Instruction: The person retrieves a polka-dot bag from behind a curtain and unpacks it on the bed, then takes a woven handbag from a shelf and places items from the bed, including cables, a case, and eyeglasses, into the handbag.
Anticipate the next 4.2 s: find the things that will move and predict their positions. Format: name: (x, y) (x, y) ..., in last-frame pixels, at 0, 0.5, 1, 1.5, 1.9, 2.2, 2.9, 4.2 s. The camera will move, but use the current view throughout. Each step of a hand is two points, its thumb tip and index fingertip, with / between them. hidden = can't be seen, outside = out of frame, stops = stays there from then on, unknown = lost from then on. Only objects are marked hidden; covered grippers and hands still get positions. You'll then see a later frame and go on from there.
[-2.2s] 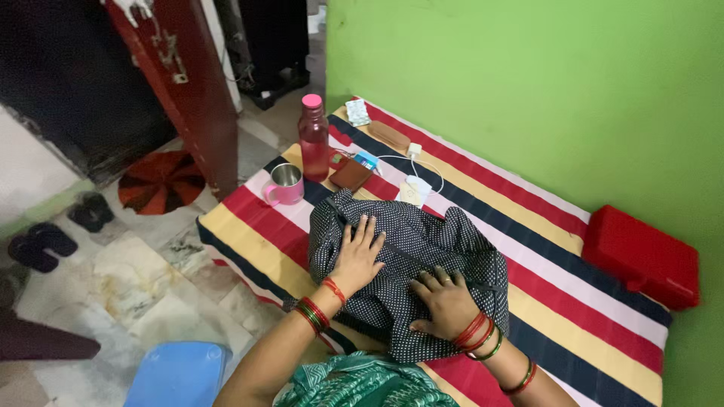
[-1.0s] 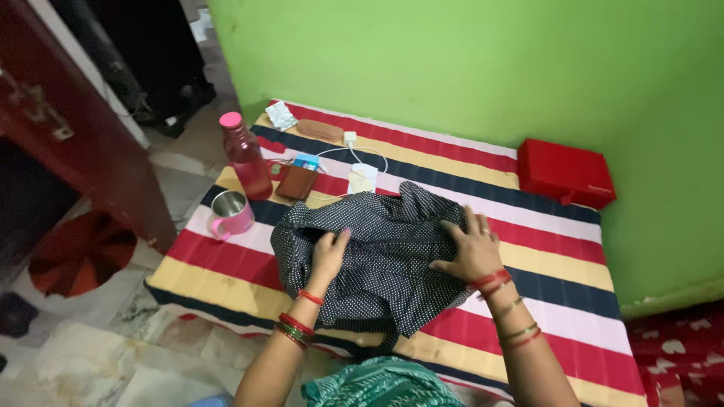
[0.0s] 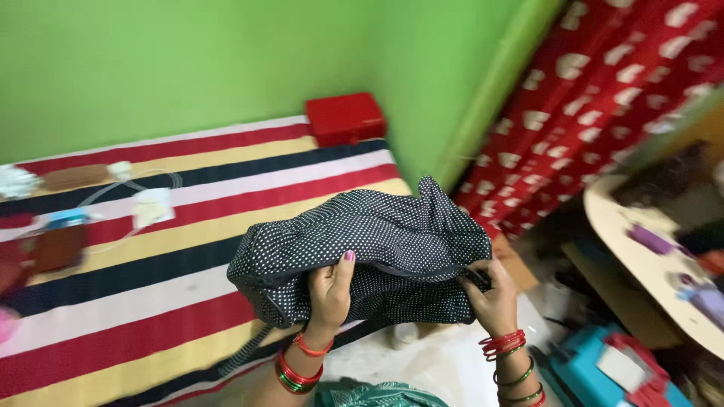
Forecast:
black polka-dot bag: (362, 256) (509, 268) (588, 238) (668, 206) (664, 218) (645, 212) (689, 128) (708, 106)
left hand: (350, 256)/(354, 269) (578, 281)/(572, 274) (690, 249)/(688, 252) outside (710, 193)/(697, 190) (693, 173)/(687, 167) (690, 146)/(692, 137) outside
right hand: (460, 277)/(471, 269) (622, 325)/(637, 319) (703, 290)/(723, 277) (709, 236)/outside (702, 227)/(703, 210) (692, 216)/(695, 202) outside outside

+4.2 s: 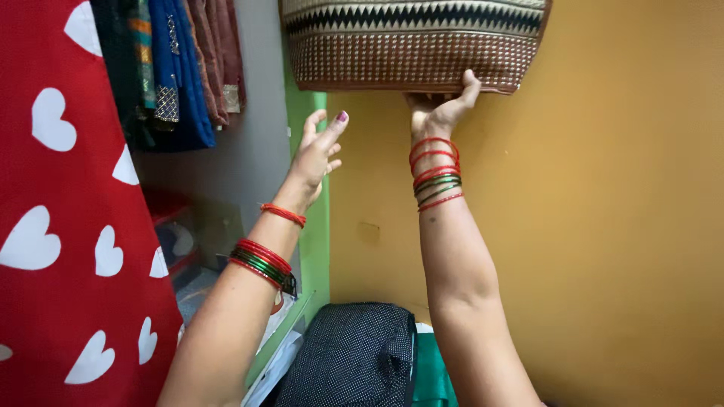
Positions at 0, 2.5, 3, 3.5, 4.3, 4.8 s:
large woven handbag with brown straps: (413, 43) (444, 64) (454, 44) (440, 128) outside outside
left hand: (340, 118)/(323, 112) (353, 97)/(331, 102) (367, 60)/(341, 62) (355, 186)/(339, 174) outside outside

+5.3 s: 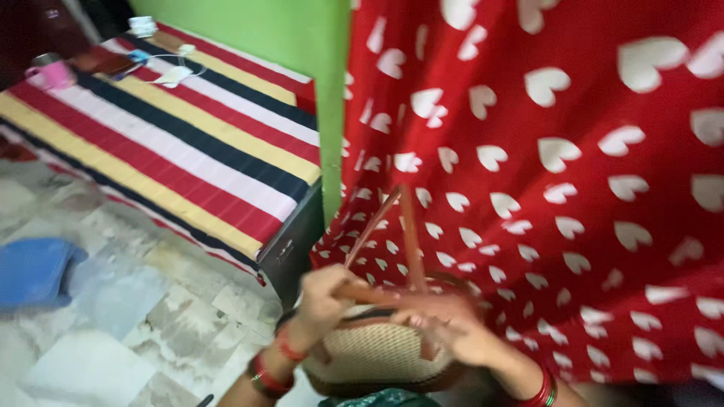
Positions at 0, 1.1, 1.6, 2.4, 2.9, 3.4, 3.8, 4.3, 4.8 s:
large woven handbag with brown straps: (379, 345) (10, 212) (92, 123) (130, 99) (175, 109) (168, 109) (156, 106) (142, 102) (131, 105)
left hand: (361, 284)/(357, 287) outside outside (134, 100)/(141, 101) (143, 111)/(152, 117) (142, 114)/(150, 118) (133, 124)/(141, 119) (106, 123)/(108, 114) (99, 123)/(104, 107)
right hand: (415, 317)/(397, 319) (294, 72)/(305, 91) (351, 116)/(357, 125) (98, 146)/(88, 132) (108, 148)/(107, 141) (95, 134)/(97, 127) (104, 102)/(103, 94) (112, 102)/(109, 92) (110, 99)/(108, 92)

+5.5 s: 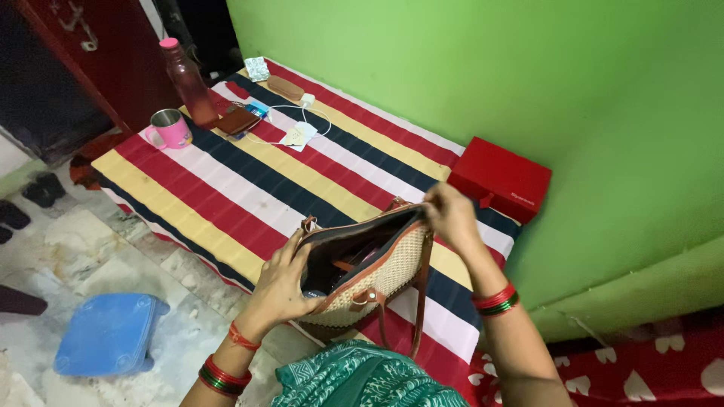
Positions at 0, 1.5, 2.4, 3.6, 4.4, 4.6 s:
large woven handbag with brown straps: (362, 269) (388, 286) (372, 264) (334, 268) (298, 255) (284, 255)
small brown woven bag: (356, 262) (386, 287) (507, 168) (550, 280) stops
small black product box with corded accessory: hidden (325, 302) (325, 302) (325, 302) (325, 302) (226, 263)
left hand: (325, 302)/(310, 239) (353, 247)/(371, 225) (319, 236)/(336, 217) (296, 233)/(316, 213) (275, 220)/(294, 207) (270, 211)/(289, 202)
right hand: (428, 205)/(431, 201) (406, 284)/(394, 271) (548, 202)/(576, 188) (418, 262)/(413, 238) (326, 243)/(335, 226) (302, 271)/(303, 258)

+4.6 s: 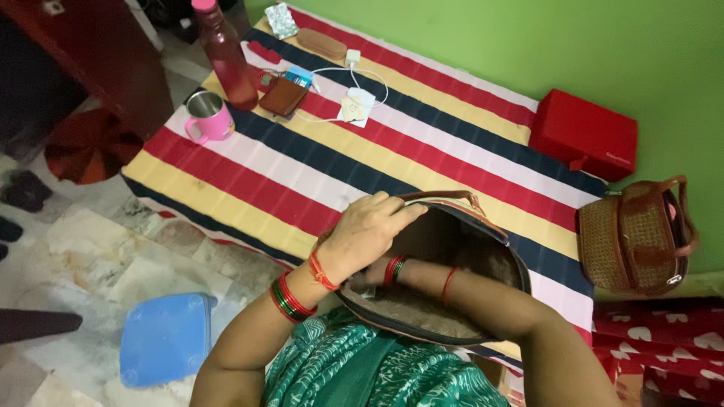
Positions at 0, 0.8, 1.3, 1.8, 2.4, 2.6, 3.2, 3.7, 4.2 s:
large woven handbag with brown straps: (430, 271) (464, 276) (493, 263) (487, 265) (365, 285) (335, 276) (321, 193) (322, 154) (296, 130)
small black product box with corded accessory: (358, 283) (397, 283) (671, 204) (574, 223) (599, 229) stops
left hand: (399, 220)/(422, 207) (416, 219)/(429, 214) (449, 227)/(466, 214) (428, 231)/(440, 216) (286, 251)/(300, 236) (255, 238)/(269, 223) (257, 145)/(268, 135) (281, 94)/(291, 91) (244, 94)/(261, 72)
right hand: (380, 256)/(375, 240) (392, 291)/(388, 253) (645, 226)/(665, 184) (567, 237)/(589, 211) (475, 224)/(484, 186) (413, 303)/(398, 255) (377, 205)/(370, 193) (371, 168)/(370, 158) (359, 145)/(349, 136)

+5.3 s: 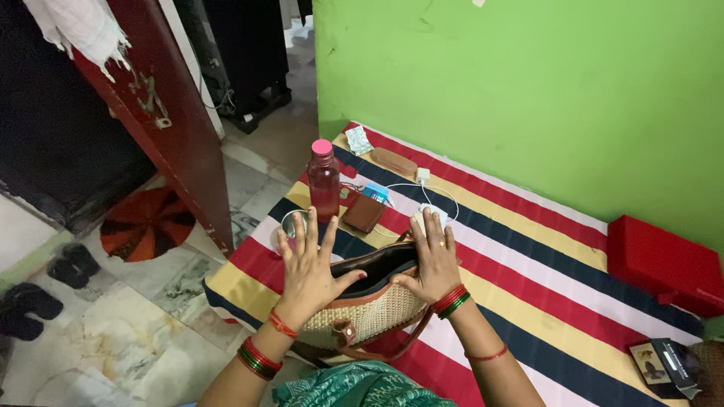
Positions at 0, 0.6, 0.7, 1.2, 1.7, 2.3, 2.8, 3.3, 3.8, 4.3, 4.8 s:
large woven handbag with brown straps: (364, 296) (378, 300) (376, 302) (364, 308) (350, 312) (350, 305) (347, 306) (352, 310) (374, 302) (394, 299) (387, 303)
brown leather wallet: (363, 214) (363, 214) (363, 214) (363, 214) (341, 214) (346, 219) (345, 221) (355, 223) (425, 187) (433, 197) (381, 283)
blue packet: (376, 192) (376, 192) (376, 192) (376, 192) (376, 192) (376, 192) (360, 200) (355, 203) (378, 210) stops
left hand: (364, 275)/(332, 214) (352, 290)/(349, 266) (350, 302)/(343, 258) (324, 318)/(330, 306) (320, 369)/(312, 287) (311, 326)/(291, 273) (315, 326)/(295, 273) (314, 322)/(295, 271) (341, 309)/(325, 257) (366, 299)/(345, 247) (351, 300)/(349, 284)
right hand: (392, 280)/(416, 218) (430, 288)/(432, 272) (409, 337)/(424, 322) (438, 330)/(438, 318) (358, 208)/(362, 216) (357, 212)/(361, 212) (345, 236)/(360, 202) (363, 214)/(366, 213) (434, 188)/(424, 175) (442, 197)/(434, 172) (394, 285)/(378, 267)

